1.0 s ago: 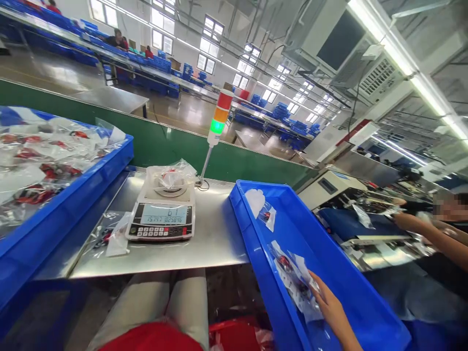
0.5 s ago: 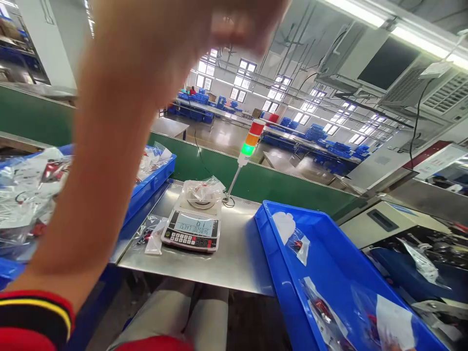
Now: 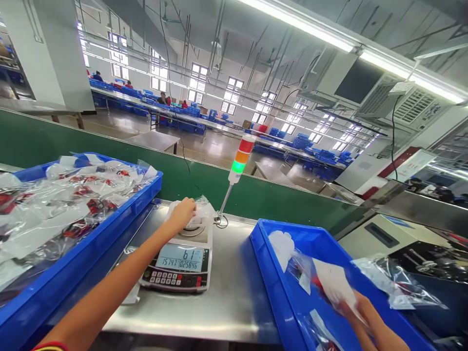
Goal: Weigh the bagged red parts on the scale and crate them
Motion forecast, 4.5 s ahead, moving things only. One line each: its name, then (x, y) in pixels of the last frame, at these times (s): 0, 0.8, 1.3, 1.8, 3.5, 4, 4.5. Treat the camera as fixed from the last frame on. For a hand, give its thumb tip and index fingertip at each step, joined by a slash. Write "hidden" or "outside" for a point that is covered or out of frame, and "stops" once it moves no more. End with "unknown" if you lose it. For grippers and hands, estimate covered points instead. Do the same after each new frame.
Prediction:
clear bag of red parts: (329, 282) (192, 218) (192, 218) (192, 214) hidden hidden hidden
clear bag of red parts: hidden hidden hidden (280, 246) (198, 216) (187, 199) hidden
clear bag of red parts: hidden hidden hidden hidden hidden (232, 216) (191, 216)
left hand: (198, 211)/(197, 214) (146, 198)/(148, 199) (184, 215)/(186, 215) (188, 209)/(190, 211) (203, 227)/(208, 221) (173, 186)/(177, 186) (122, 192)/(119, 193)
right hand: (329, 293)/(319, 277) (306, 275)/(306, 267) unknown

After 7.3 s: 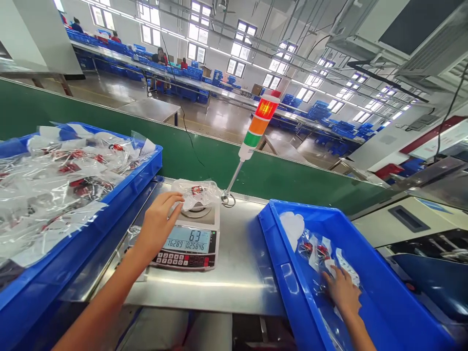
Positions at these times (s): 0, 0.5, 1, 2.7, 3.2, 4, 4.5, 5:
clear bag of red parts: (344, 271) (354, 285) (335, 253) (195, 195) (102, 133) hidden hidden hidden
clear bag of red parts: hidden hidden hidden (342, 268) (191, 198) (195, 200) (195, 200) (154, 148)
left hand: (181, 202)/(184, 202) (183, 203)/(188, 204) (186, 196)/(189, 199) (189, 199)/(192, 203) (93, 112)/(92, 131) (167, 204)/(176, 201) (192, 218)/(196, 208) (140, 144)/(140, 147)
right hand: (327, 270)/(330, 265) (364, 292)/(356, 284) (357, 262)/(351, 260) (361, 265)/(357, 266) (215, 201)/(210, 197) (320, 331)/(312, 320) unknown

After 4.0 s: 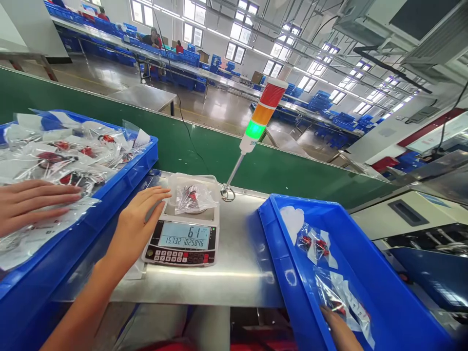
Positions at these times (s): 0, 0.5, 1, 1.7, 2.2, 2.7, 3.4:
clear bag of red parts: (193, 197) (193, 197) (147, 139) hidden hidden hidden hidden
clear bag of red parts: hidden hidden (201, 188) (189, 201) (189, 201) (194, 195) (104, 139)
clear bag of red parts: hidden hidden hidden hidden hidden (340, 260) (199, 198)
left hand: (163, 201)/(173, 197) (190, 216)/(195, 204) (129, 134)/(131, 138) (164, 201)/(171, 196) (172, 203)/(179, 201) (200, 194)/(204, 197) (111, 132)/(113, 137)

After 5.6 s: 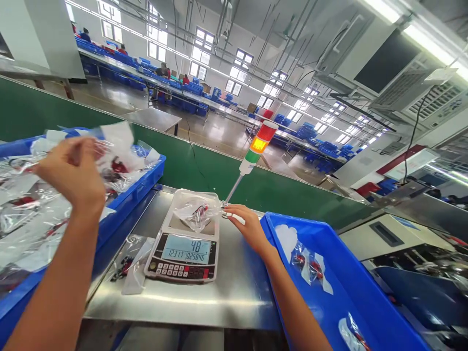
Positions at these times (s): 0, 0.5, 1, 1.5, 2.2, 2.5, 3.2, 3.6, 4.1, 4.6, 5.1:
clear bag of red parts: (199, 213) (204, 211) (204, 211) (133, 143) hidden hidden hidden hidden hidden hidden hidden
clear bag of red parts: (300, 258) (300, 258) (334, 268) (201, 207) (208, 211) (208, 211) (208, 211) (203, 196) (93, 143) hidden hidden
clear bag of red parts: hidden hidden hidden hidden hidden hidden (314, 297) (305, 239) (204, 209) stops
clear bag of red parts: hidden hidden hidden hidden hidden hidden hidden hidden (338, 332) (332, 335) (310, 278)
right hand: (228, 215)/(221, 211) (297, 263)/(302, 257) (346, 271)/(342, 270) (219, 209)/(205, 205) (324, 301)/(320, 296) (323, 292)/(332, 290) (305, 303)/(298, 295) (312, 246)/(304, 237) (238, 212)/(232, 206) (327, 325)/(328, 329) (320, 276)/(320, 269)

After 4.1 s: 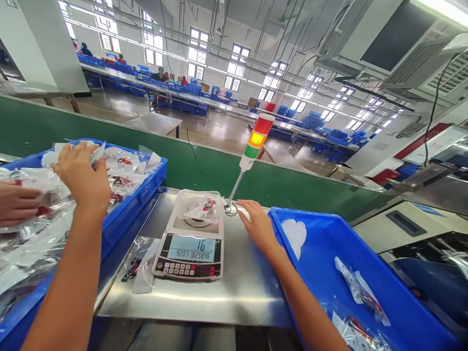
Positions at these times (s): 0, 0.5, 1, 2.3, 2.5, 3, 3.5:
clear bag of red parts: (350, 330) (349, 333) (318, 274) (205, 212) (205, 212) (153, 172) hidden
clear bag of red parts: hidden hidden hidden (366, 296) (364, 297) (202, 206) (201, 211)
left hand: (102, 145)/(98, 145) (190, 218)/(193, 213) (211, 214)/(217, 208) (194, 220)/(196, 207) (197, 226)/(199, 206) (130, 161)/(135, 167) (148, 194)/(147, 188)
right hand: (239, 210)/(234, 204) (343, 323)/(344, 326) (329, 271)/(329, 264) (356, 333)/(352, 324) (358, 311)/(352, 302) (213, 210)/(203, 203) (314, 246)/(318, 244)

